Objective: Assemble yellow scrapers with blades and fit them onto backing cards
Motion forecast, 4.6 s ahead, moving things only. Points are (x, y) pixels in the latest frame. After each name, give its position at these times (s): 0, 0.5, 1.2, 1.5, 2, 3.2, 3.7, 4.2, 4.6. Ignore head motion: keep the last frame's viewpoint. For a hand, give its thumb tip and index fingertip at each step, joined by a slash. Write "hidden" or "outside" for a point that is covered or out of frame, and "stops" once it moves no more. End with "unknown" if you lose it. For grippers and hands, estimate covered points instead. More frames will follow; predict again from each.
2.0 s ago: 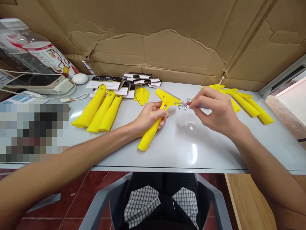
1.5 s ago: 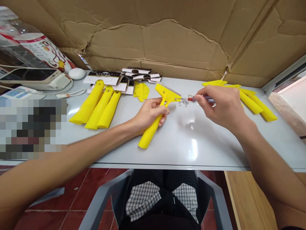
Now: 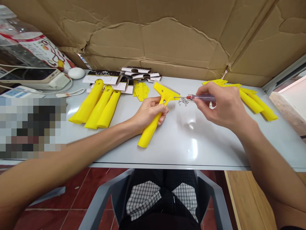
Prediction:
right hand: (196, 99)/(198, 99) (197, 102)/(197, 99) (195, 101)/(197, 98) (198, 98)/(198, 98) (198, 93)/(201, 100) (198, 98)/(195, 99) stops

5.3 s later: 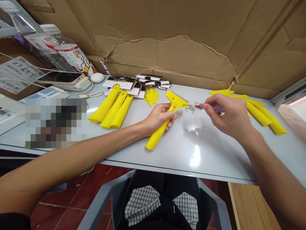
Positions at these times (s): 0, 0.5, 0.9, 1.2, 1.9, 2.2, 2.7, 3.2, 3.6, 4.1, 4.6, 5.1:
right hand: (203, 106)/(206, 109) (206, 108)/(204, 109) (204, 107)/(206, 108) (206, 107)/(207, 109) (204, 106)/(206, 108) (203, 108)/(207, 107) (203, 108)/(207, 106) (201, 110)/(205, 106) (205, 104)/(208, 108) (202, 106)/(205, 107) (201, 109)/(200, 109) (201, 114)/(195, 107)

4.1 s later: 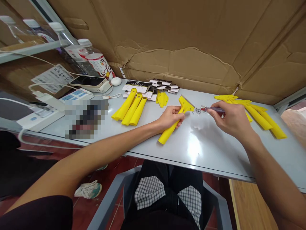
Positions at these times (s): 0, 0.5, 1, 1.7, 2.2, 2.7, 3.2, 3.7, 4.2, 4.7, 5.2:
yellow scraper with blade: (175, 120) (175, 119) (175, 120) (174, 116) (172, 112) (175, 114) (171, 114) (172, 117) stops
clear screwdriver with red collar: (209, 109) (208, 111) (207, 113) (210, 111) (210, 115) (212, 119) (212, 120) (202, 122) stops
left hand: (186, 118)/(183, 117) (186, 118)/(182, 115) (187, 118)/(184, 114) (184, 114)/(181, 113) (181, 99)/(179, 105) (189, 108)/(183, 108) (183, 104)/(180, 108) (187, 108)/(178, 111) (180, 108)/(179, 110) (182, 110)/(180, 111) (182, 111)/(180, 112)
right hand: (207, 110)/(209, 110) (206, 113)/(205, 112) (206, 117)/(200, 111) (210, 113)/(203, 111) (209, 119)/(205, 117) (215, 122)/(210, 121) (214, 123)/(206, 119) (209, 117)/(205, 118) unknown

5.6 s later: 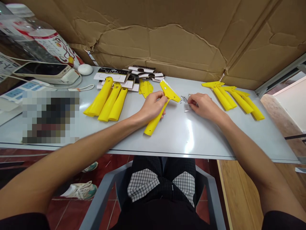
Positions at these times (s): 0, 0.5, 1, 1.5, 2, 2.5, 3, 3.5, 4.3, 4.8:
yellow scraper with blade: (160, 108) (163, 113) (163, 115) (164, 114) stops
left hand: (168, 100)/(167, 102) (173, 104)/(172, 104) (173, 107)/(172, 106) (174, 107)/(173, 105) (173, 107)/(173, 105) (173, 106)/(172, 105) stops
right hand: (193, 104)/(189, 106) (185, 101)/(188, 100) (182, 101)/(178, 103) (182, 102)/(179, 103) (180, 103)/(177, 103) stops

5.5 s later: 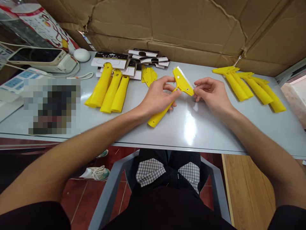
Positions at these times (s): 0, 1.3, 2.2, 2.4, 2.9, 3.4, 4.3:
yellow scraper with blade: (171, 100) (167, 97) (167, 94) (167, 94) (167, 98) (175, 104) (175, 106)
left hand: (180, 93)/(179, 83) (173, 95)/(177, 85) (172, 95)/(179, 92) (173, 95)/(179, 92) (181, 86)/(184, 78) (186, 95)/(185, 87) (188, 98)/(184, 93)
right hand: (193, 90)/(194, 86) (197, 90)/(194, 90) (198, 90)/(193, 92) (198, 91)/(193, 93) (199, 86)/(195, 88) (194, 85)/(192, 87) (189, 91)/(188, 91)

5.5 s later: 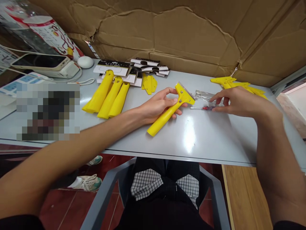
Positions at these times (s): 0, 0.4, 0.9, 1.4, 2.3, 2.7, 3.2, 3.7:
clear screwdriver with red collar: (208, 108) (208, 108) (209, 96) (205, 98) (202, 100) (203, 98) (203, 97) (201, 96)
right hand: (211, 109)/(210, 103) (208, 111)/(204, 110) (207, 100)/(203, 99) (201, 101)/(197, 99) (199, 101)/(194, 101) (198, 100)/(194, 99) stops

